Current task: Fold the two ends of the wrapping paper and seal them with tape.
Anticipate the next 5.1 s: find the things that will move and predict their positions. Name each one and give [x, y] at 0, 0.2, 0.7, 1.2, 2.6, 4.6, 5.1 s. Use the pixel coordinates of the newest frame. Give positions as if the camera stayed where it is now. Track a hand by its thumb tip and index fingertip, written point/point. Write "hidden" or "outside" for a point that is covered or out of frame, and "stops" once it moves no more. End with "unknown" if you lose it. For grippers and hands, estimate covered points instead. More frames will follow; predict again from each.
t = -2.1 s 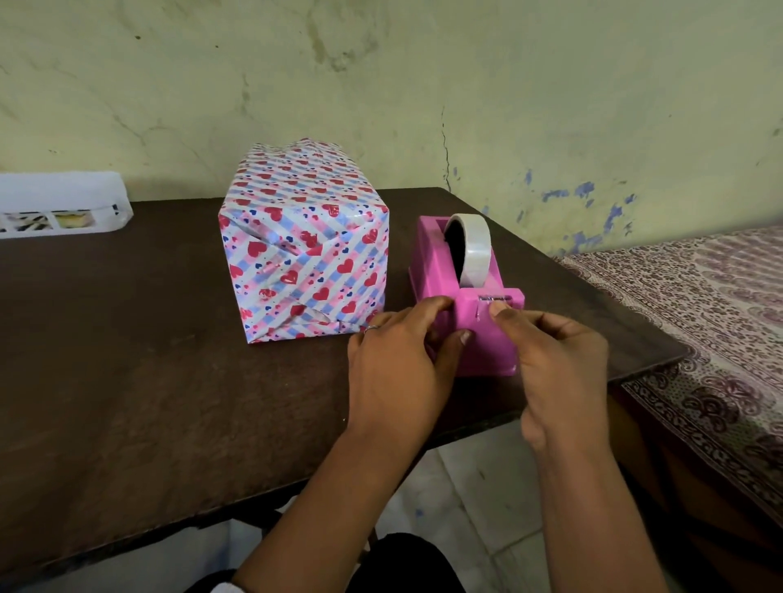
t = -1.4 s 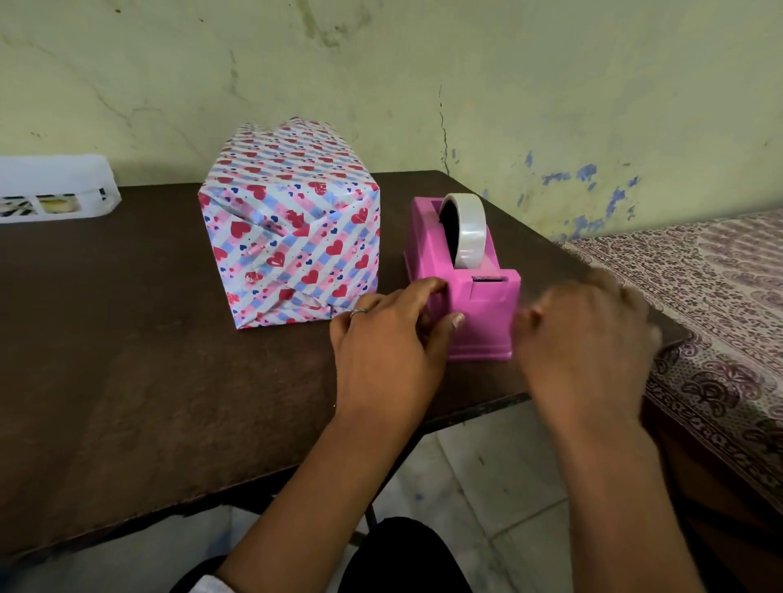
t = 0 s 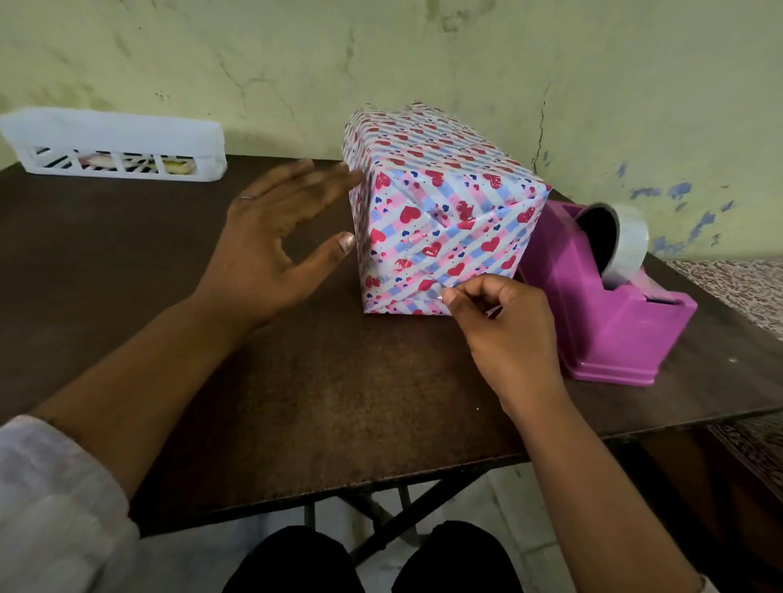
box in heart-patterned wrapping paper: [438, 212] [438, 212] [438, 211] [444, 211] [433, 200] [368, 235] [381, 227]
left hand: [351, 228]/[348, 162] [357, 232]/[352, 162] [377, 237]/[344, 139] [435, 260]/[426, 170] [408, 170]/[400, 187] [277, 193]/[280, 184] [355, 227]/[312, 169]
right hand: [444, 289]/[444, 300] [447, 285]/[450, 298] [452, 287]/[463, 308] [453, 289]/[464, 305] [492, 179]/[486, 186] unknown

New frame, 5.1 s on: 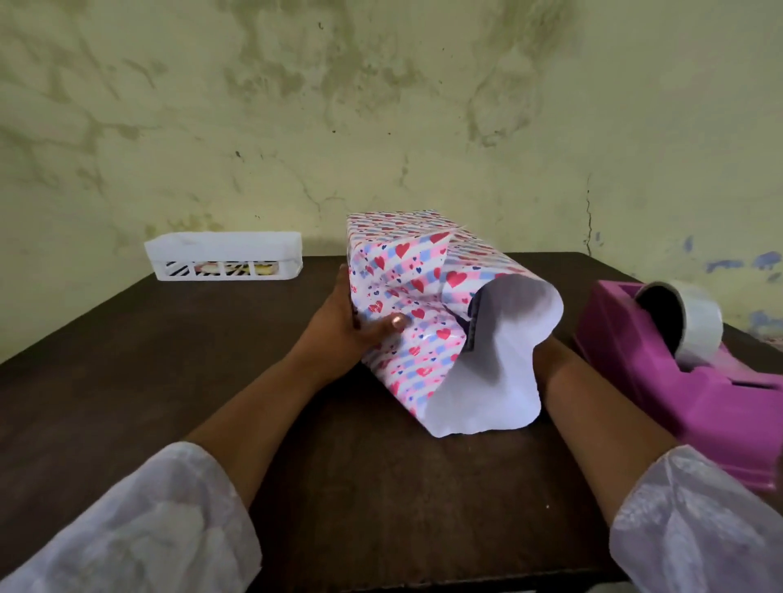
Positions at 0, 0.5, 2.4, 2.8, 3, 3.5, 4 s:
box in heart-patterned wrapping paper: [434, 312] [403, 303] [430, 304] [419, 300] [421, 302] stops
piece of clear tape: hidden hidden outside outside outside [576, 364] [450, 320]
left hand: [410, 313]/[373, 265] [397, 288]/[315, 244] [438, 299]/[375, 224] [425, 293]/[354, 228] unknown

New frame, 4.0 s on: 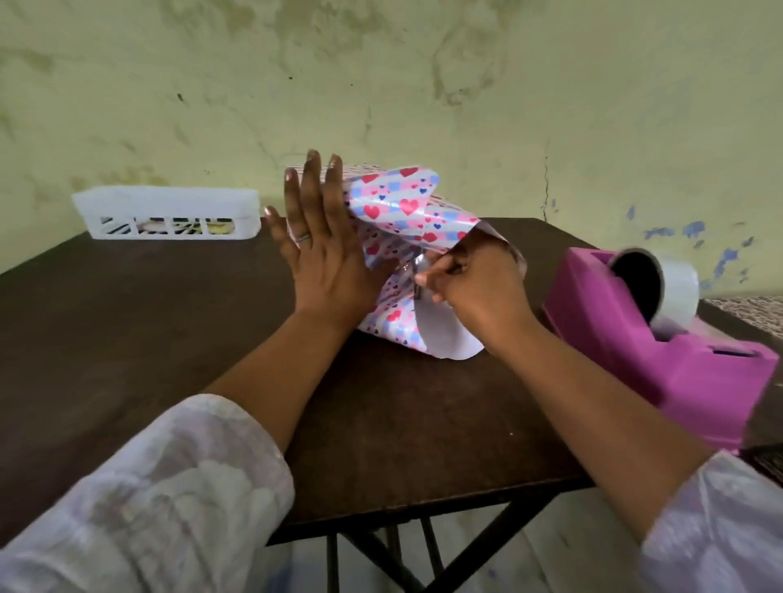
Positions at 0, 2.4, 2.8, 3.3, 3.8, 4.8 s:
box in heart-patterned wrapping paper: [394, 254] [387, 247] [396, 252] [420, 264] [413, 262] [395, 263]
left hand: [410, 243]/[326, 160] [374, 234]/[304, 172] [387, 236]/[310, 180] [407, 233]/[353, 182] [414, 217]/[389, 191] [323, 185]/[330, 202]
right hand: [422, 272]/[429, 270] [430, 248]/[439, 241] [452, 288]/[448, 285] [549, 304]/[613, 238] [469, 295]/[499, 328] [437, 270]/[434, 264]

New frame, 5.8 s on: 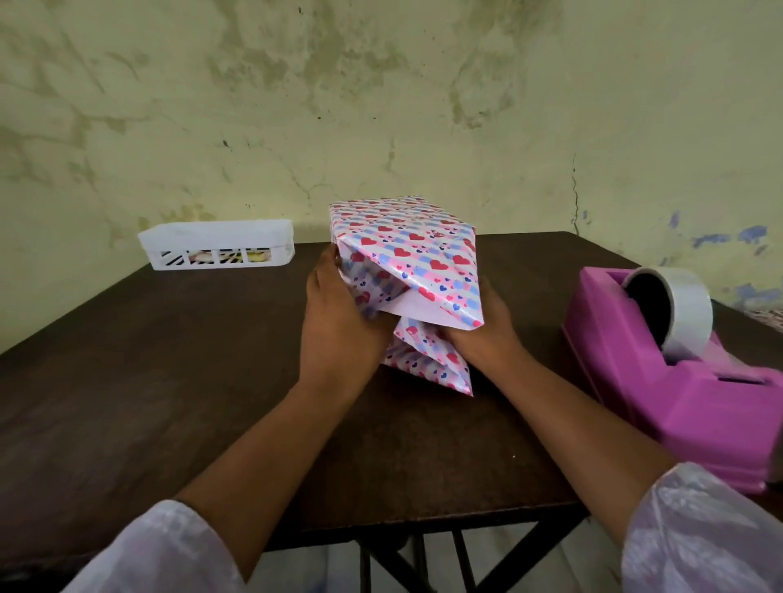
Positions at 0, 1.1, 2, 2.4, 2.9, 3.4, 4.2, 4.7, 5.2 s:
box in heart-patterned wrapping paper: [406, 284] [392, 273] [391, 279] [387, 275] [389, 276] [402, 275] stops
pink tape dispenser: [670, 370] [670, 370] [670, 370] [670, 370] [662, 367] [609, 335] stops
piece of clear tape: hidden hidden hidden hidden hidden hidden [648, 349] [698, 386] hidden
left hand: [399, 302]/[337, 242] [353, 294]/[325, 263] [352, 289]/[322, 257] [350, 293]/[318, 262] [354, 292]/[322, 263] [374, 301]/[339, 267] stops
right hand: [424, 306]/[446, 275] [433, 292]/[454, 263] [418, 401]/[398, 372] [750, 335]/[770, 309] [733, 356]/[704, 369] [636, 287]/[645, 304] [635, 344]/[647, 359] [677, 387]/[680, 403] [402, 401]/[404, 407]

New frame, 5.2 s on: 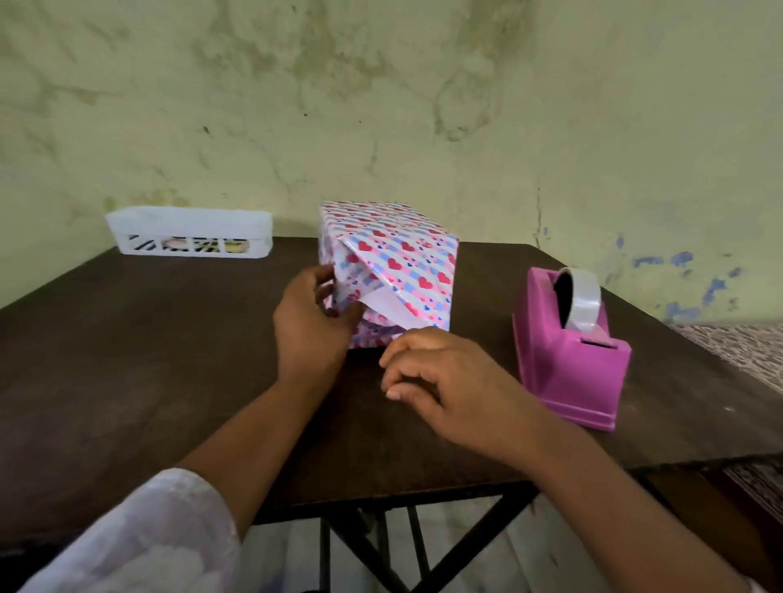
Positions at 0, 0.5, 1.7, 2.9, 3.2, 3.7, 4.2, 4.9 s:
box in heart-patterned wrapping paper: [390, 271] [382, 271] [374, 265] [377, 265] [377, 267] [379, 266] [375, 266] [388, 277]
left hand: [362, 300]/[331, 266] [359, 301]/[330, 258] [356, 297]/[328, 267] [351, 295]/[329, 266] [350, 296]/[329, 268] [349, 296]/[334, 269] [350, 301]/[334, 268] [370, 300]/[316, 247]
right hand: [388, 389]/[389, 395] [393, 306]/[387, 310] [372, 330]/[336, 264] [351, 285]/[317, 223] [351, 282]/[319, 222] [351, 268]/[340, 192] [376, 280]/[336, 196] [452, 382]/[437, 381]

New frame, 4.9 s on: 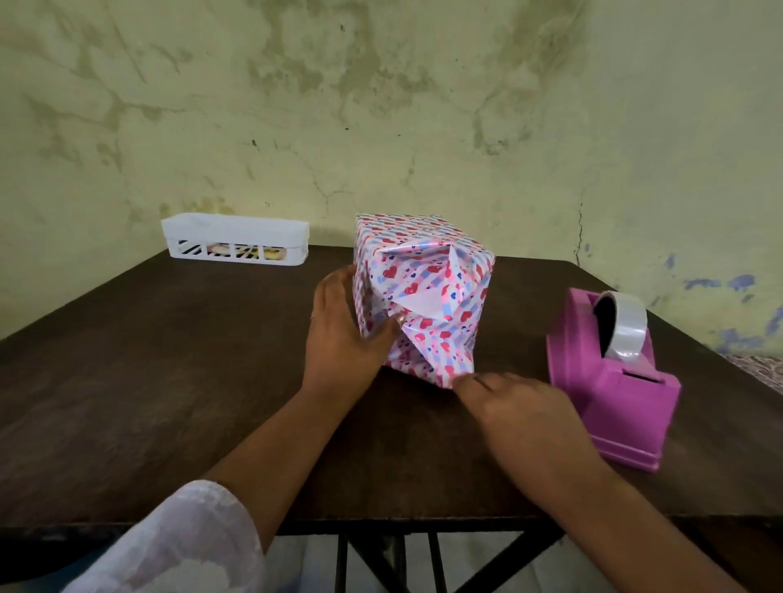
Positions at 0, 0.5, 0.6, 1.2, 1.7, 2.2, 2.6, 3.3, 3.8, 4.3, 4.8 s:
left hand: [403, 316]/[353, 261] [405, 318]/[365, 260] [403, 317]/[366, 263] [386, 307]/[366, 268] [398, 299]/[349, 244] [401, 305]/[370, 235] [401, 304]/[371, 236] [395, 303]/[375, 238] [394, 299]/[370, 238] [393, 299]/[371, 239] [415, 297]/[372, 239]
right hand: [484, 408]/[468, 404] [453, 371]/[459, 395] [448, 339]/[469, 372] [407, 288]/[429, 278] [436, 325]/[456, 314] [452, 332]/[442, 300] [456, 354]/[449, 306] [458, 363]/[443, 319] [455, 414]/[441, 370] [428, 360]/[412, 333] [428, 365]/[408, 333]

